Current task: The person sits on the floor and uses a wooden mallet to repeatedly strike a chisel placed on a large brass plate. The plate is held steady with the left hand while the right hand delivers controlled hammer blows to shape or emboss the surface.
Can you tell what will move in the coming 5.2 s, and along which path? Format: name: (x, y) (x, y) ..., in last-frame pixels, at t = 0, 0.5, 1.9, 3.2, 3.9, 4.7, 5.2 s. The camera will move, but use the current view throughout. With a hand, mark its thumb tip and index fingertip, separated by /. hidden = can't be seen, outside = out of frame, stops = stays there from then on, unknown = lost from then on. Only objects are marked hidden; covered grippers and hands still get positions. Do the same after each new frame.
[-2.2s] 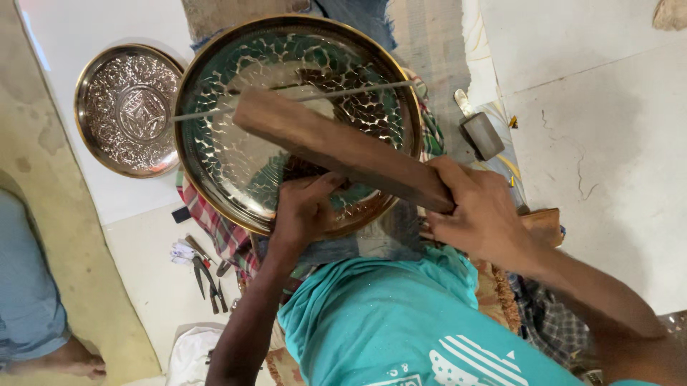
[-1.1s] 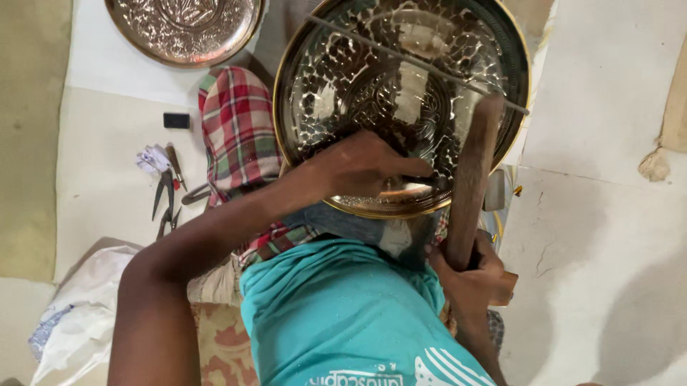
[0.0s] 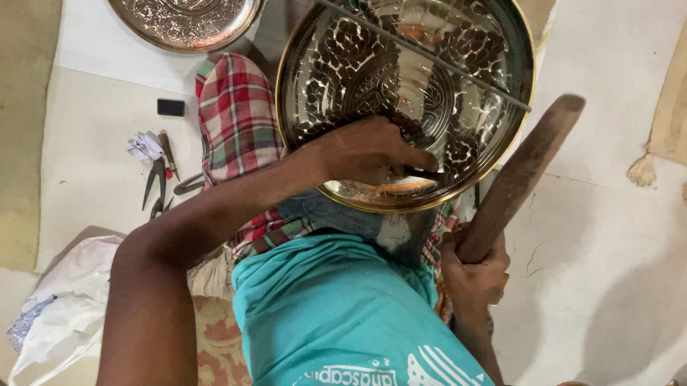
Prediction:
wooden mallet stick: (520, 178) (492, 179) (503, 151) (464, 150) (470, 123) (470, 140) (454, 139)
small metal chisel: (423, 174) (423, 175) (423, 171) (409, 159) stops
left hand: (396, 166)/(447, 167) (400, 170)/(449, 172) (394, 165)/(441, 165) (386, 158)/(422, 140) (407, 182)/(429, 145) (379, 157)/(426, 147) (376, 161)/(424, 148)
right hand: (451, 240)/(472, 226) (438, 242)/(455, 236) (450, 228)/(468, 223) (430, 231)/(449, 218) (467, 212)/(482, 196) (457, 225)/(475, 206) (458, 219)/(475, 202)

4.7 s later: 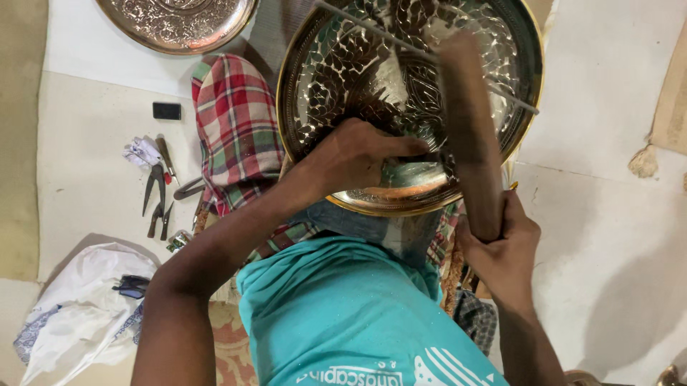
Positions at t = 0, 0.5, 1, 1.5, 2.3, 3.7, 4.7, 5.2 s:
wooden mallet stick: (472, 137) (456, 136) (505, 139) (513, 136) (459, 155) (497, 169) (545, 208) (543, 218)
small metal chisel: (416, 159) (415, 159) (416, 161) (414, 162) (414, 167) (408, 174) (400, 177) (399, 180)
left hand: (380, 156)/(429, 146) (378, 161)/(426, 147) (383, 166)/(423, 147) (379, 166)/(426, 149) (369, 165)/(424, 156) (372, 173)/(417, 164) (355, 168)/(406, 166) (355, 164)/(410, 173)
right hand: (461, 224)/(479, 204) (462, 217)/(478, 200) (463, 216)/(479, 203) (455, 222)/(474, 210) (447, 230)/(466, 211) (434, 234)/(452, 222) (432, 232)/(450, 228) (421, 237)/(439, 229)

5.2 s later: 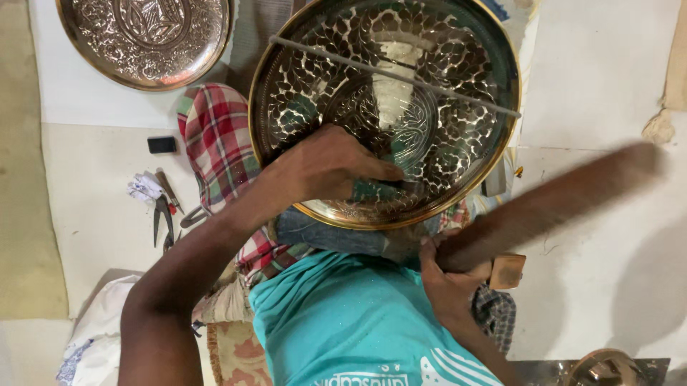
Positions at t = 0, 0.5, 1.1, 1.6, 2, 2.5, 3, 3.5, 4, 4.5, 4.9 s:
wooden mallet stick: (550, 206) (511, 185) (422, 155) (408, 102) (362, 151) (359, 137) (345, 133) (365, 137) (349, 112) (348, 127) (425, 122)
small metal chisel: (395, 184) (377, 141) (380, 185) (368, 188) (367, 193) (367, 192) (363, 195) (368, 192) (364, 192) (364, 195) (344, 174)
left hand: (349, 174)/(406, 177) (374, 170)/(385, 150) (358, 198)/(375, 174) (343, 202)/(366, 178) (346, 200)/(369, 187) (344, 203)/(365, 179) (339, 203)/(361, 182) (353, 200)/(369, 187) (343, 204)/(362, 185) (342, 208)/(358, 187) (336, 187)/(350, 178)
right hand: (426, 236)/(444, 226) (421, 238)/(440, 229) (420, 228)/(442, 207) (446, 205)/(457, 180) (451, 221)/(456, 184) (451, 219)/(457, 174) (447, 222)/(450, 180) (445, 219)/(442, 181) (447, 207)/(456, 171) (448, 208)/(456, 174) (421, 211)/(433, 182)

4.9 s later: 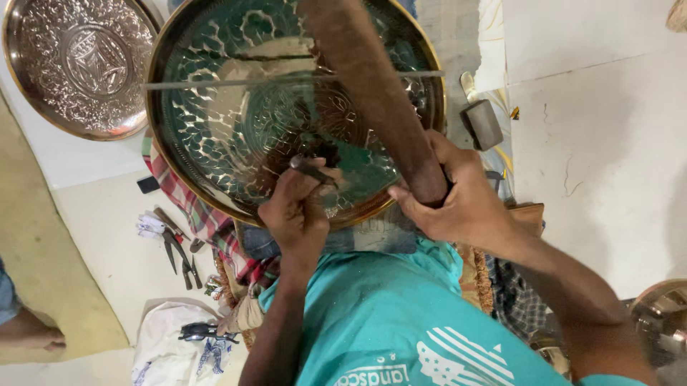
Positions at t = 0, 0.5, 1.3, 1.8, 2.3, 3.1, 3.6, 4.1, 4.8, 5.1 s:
wooden mallet stick: (376, 96) (356, 111) (293, 147) (287, 141) (304, 158) (353, 151) (591, 34) outside (437, 146) (389, 154)
small metal chisel: (313, 172) (321, 164) (272, 177) (270, 177) (271, 178) (253, 190) (238, 200) (243, 156) (352, 189) (349, 190)
large embossed brass plate: (295, 104) (295, 104) (295, 104) (295, 104) (295, 104) (295, 104) (305, 105) (313, 102) (301, 105) (301, 105)
left hand: (310, 186)/(318, 175) (313, 170)/(321, 160) (311, 183)/(321, 182) (306, 184)/(320, 176) (313, 189)/(314, 191) (315, 179)/(319, 174) (270, 196)/(251, 199) (265, 160)/(247, 143) (335, 197)/(354, 180) (326, 201)/(348, 178)
right hand: (395, 192)/(402, 158) (412, 205)/(425, 180) (426, 206)/(426, 159) (428, 210)/(424, 161) (424, 208)/(420, 162) (443, 217)/(447, 174) (467, 120)/(494, 109) (470, 116)/(490, 100) (426, 220)/(443, 201) (429, 217)/(449, 182)

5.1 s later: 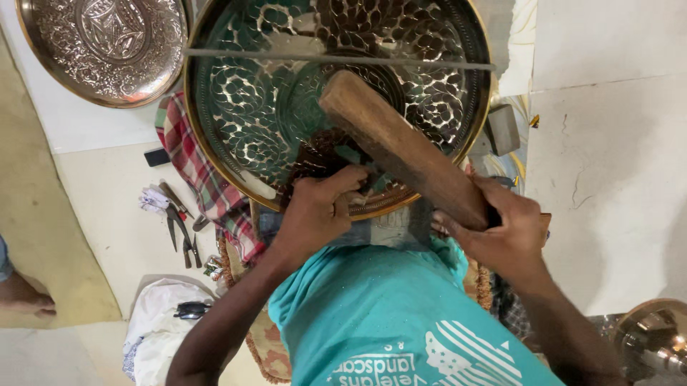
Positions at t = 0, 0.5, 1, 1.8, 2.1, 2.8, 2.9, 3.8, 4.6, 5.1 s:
wooden mallet stick: (406, 150) (397, 104) (372, 163) (413, 117) (428, 122) (393, 168) (393, 167) (434, 155) (280, 114) (273, 129)
small metal chisel: (364, 182) (362, 180) (359, 191) (363, 186) (363, 189) (365, 195) (365, 196) (332, 174) hidden hidden
left hand: (339, 191)/(364, 170) (341, 194)/(357, 175) (336, 197)/(361, 180) (333, 206)/(358, 175) (334, 207)/(361, 177) (335, 207)/(365, 184) (334, 208)/(367, 186) (342, 193)/(340, 165) (336, 192)/(346, 177) (334, 193)/(344, 174)
right hand: (440, 217)/(464, 184) (466, 209)/(472, 183) (454, 212)/(457, 171) (454, 211)/(466, 181) (441, 219)/(450, 183) (442, 235)/(452, 189) (441, 232)/(453, 191) (412, 239)/(432, 217) (435, 208)/(428, 165) (438, 206)/(430, 160)

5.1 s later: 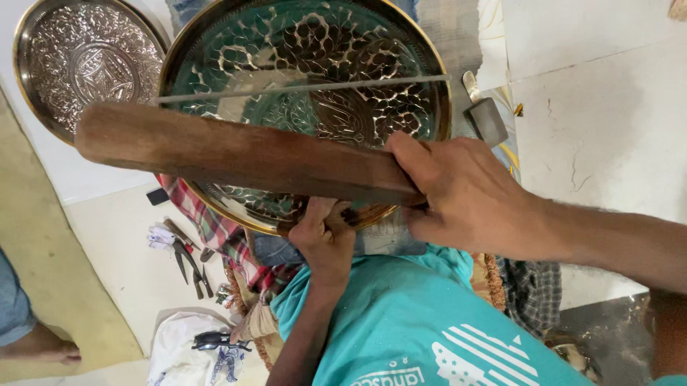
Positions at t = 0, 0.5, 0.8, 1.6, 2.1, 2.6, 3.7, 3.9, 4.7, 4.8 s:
wooden mallet stick: (255, 157) (311, 183) (280, 145) (271, 88) (283, 96) (295, 85) (326, 168) (334, 171) (356, 163) (365, 154)
right hand: (427, 208)/(411, 165) (432, 202)/(418, 167) (432, 194)/(412, 155) (418, 188)/(419, 150) (421, 194)/(412, 157) (423, 191)/(425, 153) (436, 209)/(427, 164) (435, 208)/(429, 161) (438, 220)/(441, 177) (443, 222)/(444, 181)

